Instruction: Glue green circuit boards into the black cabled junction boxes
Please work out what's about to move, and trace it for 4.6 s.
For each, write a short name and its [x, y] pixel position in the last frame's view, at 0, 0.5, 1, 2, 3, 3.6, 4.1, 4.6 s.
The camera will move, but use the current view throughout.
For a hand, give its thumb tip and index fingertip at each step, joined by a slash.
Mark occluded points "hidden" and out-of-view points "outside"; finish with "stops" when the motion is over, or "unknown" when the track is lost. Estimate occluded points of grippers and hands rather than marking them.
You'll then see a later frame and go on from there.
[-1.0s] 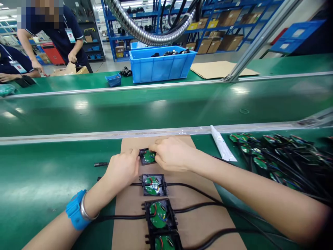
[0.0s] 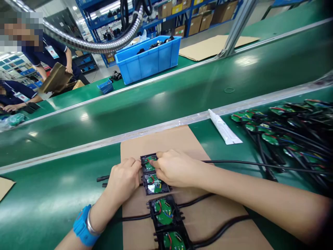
bunch of black cabled junction boxes: [163, 212] [163, 212] [163, 212] [163, 212] [163, 212] [163, 212] [163, 212] [175, 247]
left hand: [136, 166]/[139, 168] [134, 169]/[138, 171] [146, 170]/[150, 167] [144, 176]/[154, 169] [147, 174]/[160, 164] [133, 165]/[137, 165] [135, 172]/[139, 169] outside
right hand: [158, 168]/[153, 166] [157, 170]/[160, 173] [156, 170]/[158, 171] [163, 160]/[168, 170] [166, 159]/[165, 163] [157, 168]/[151, 165] [148, 181]/[145, 171] outside/[208, 248]

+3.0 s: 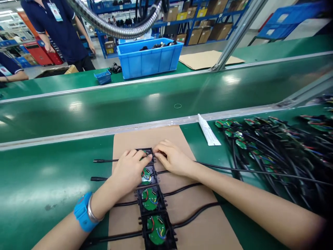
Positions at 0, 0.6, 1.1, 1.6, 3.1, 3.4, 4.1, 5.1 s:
black cabled junction box with circuit board: [146, 155] [141, 156] [138, 157] [143, 159] hidden hidden hidden hidden
bunch of black cabled junction boxes: [151, 199] [151, 199] [151, 199] [157, 225] [125, 104] [60, 116] stops
left hand: [137, 165]/[151, 157] [126, 155]/[129, 156] [127, 162]/[130, 160] outside/[119, 243] [61, 139]/[56, 126] outside outside outside
right hand: [157, 153]/[156, 155] [149, 159]/[143, 156] [139, 170]/[137, 162] [203, 243]/[184, 226] [158, 98]/[155, 90] [93, 197]/[85, 193] outside unknown

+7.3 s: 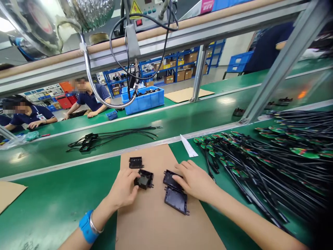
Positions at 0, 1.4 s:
black plastic junction box: [135, 162] [144, 159]
black plastic junction box: [144, 179] [153, 172]
black plastic junction box: [173, 181] [160, 203]
black plastic junction box: [176, 200] [172, 229]
left hand: [135, 186]/[141, 179] [151, 166]/[143, 166]
right hand: [174, 177]/[174, 173] [168, 216]/[167, 213]

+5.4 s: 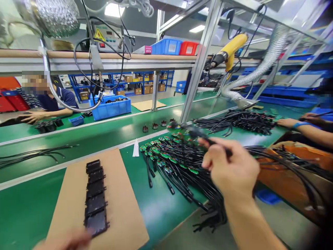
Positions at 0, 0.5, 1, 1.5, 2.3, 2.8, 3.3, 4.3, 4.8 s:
green circuit board with cables: [182, 132] [119, 183] [74, 167] [82, 168] [34, 162] [95, 186] [99, 185] [94, 164] [94, 164]
green circuit board with cables: hidden hidden hidden hidden hidden [90, 208] [102, 204] [103, 190] [101, 197]
green circuit board with cables: hidden hidden hidden hidden hidden hidden [91, 214] [86, 185] [86, 185]
left hand: [102, 217]/[108, 193] [117, 184]/[117, 177] [55, 201]/[47, 188] [75, 173]/[86, 169] unknown
right hand: [207, 144]/[204, 141] outside/[170, 223] [137, 214]/[136, 183] [132, 183]/[128, 170] [91, 150]/[89, 156] unknown

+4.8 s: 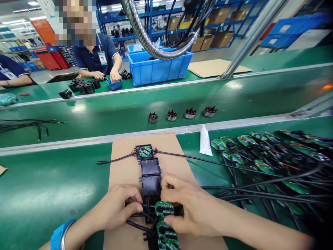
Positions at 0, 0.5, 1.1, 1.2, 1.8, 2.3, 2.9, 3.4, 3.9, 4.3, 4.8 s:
black plastic junction box: outside outside outside outside outside outside outside outside outside outside [147, 200]
green circuit board with cables: [164, 210] [153, 168] stops
green circuit board with cables: [166, 235] [166, 235] [166, 225] [168, 230] [151, 190] stops
green circuit board with cables: [177, 220] [177, 220] [177, 220] [177, 220] [177, 220] [175, 221] [173, 225] [157, 218] [154, 216] stops
green circuit board with cables: [169, 247] [169, 247] [169, 247] [169, 247] [169, 247] [169, 247] [169, 247] [169, 247] [165, 242] outside [163, 244]
left hand: [140, 204]/[141, 209] [132, 168]/[132, 171] [143, 221]/[143, 216] [139, 213]/[140, 212] [127, 188]/[126, 193] [136, 210]/[137, 206] [132, 226]/[134, 229] [122, 224]/[125, 231] [131, 244]/[132, 241] outside outside
right hand: [170, 218]/[175, 209] [172, 163]/[171, 166] [170, 240]/[173, 229] [171, 235]/[174, 226] [162, 190]/[163, 185] [172, 215]/[173, 211] [189, 236]/[183, 216] [183, 208]/[179, 216] [188, 224]/[184, 228] [192, 231]/[187, 238] [196, 219]/[189, 216]

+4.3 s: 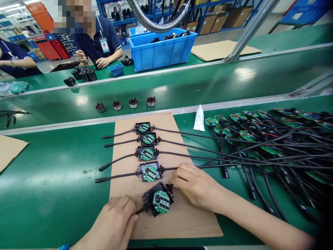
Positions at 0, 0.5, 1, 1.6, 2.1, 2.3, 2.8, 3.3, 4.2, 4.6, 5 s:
black plastic junction box: [157, 198] [142, 153] stops
green circuit board with cables: [161, 201] [158, 195] [160, 185] stops
white glue tube: [199, 119] [199, 119] [197, 116] [150, 110] [143, 104] [140, 107] [141, 109] [147, 108] [151, 115] [152, 118] [159, 118]
left hand: [131, 211]/[134, 216] [125, 195]/[126, 195] [149, 155]/[149, 155] [145, 123]/[142, 137] [144, 145]/[149, 135] [145, 146]/[148, 136] [145, 147]/[148, 137] [144, 147]/[148, 137] [142, 156]/[152, 147] stops
right hand: [180, 180]/[176, 186] [183, 169]/[178, 170] [185, 114]/[191, 117] [144, 124]/[131, 114] [134, 90]/[136, 99] [130, 93]/[135, 104] [131, 94]/[137, 105] [137, 92]/[143, 103] [144, 96]/[147, 109] [143, 103]/[148, 114] [150, 103]/[154, 114]

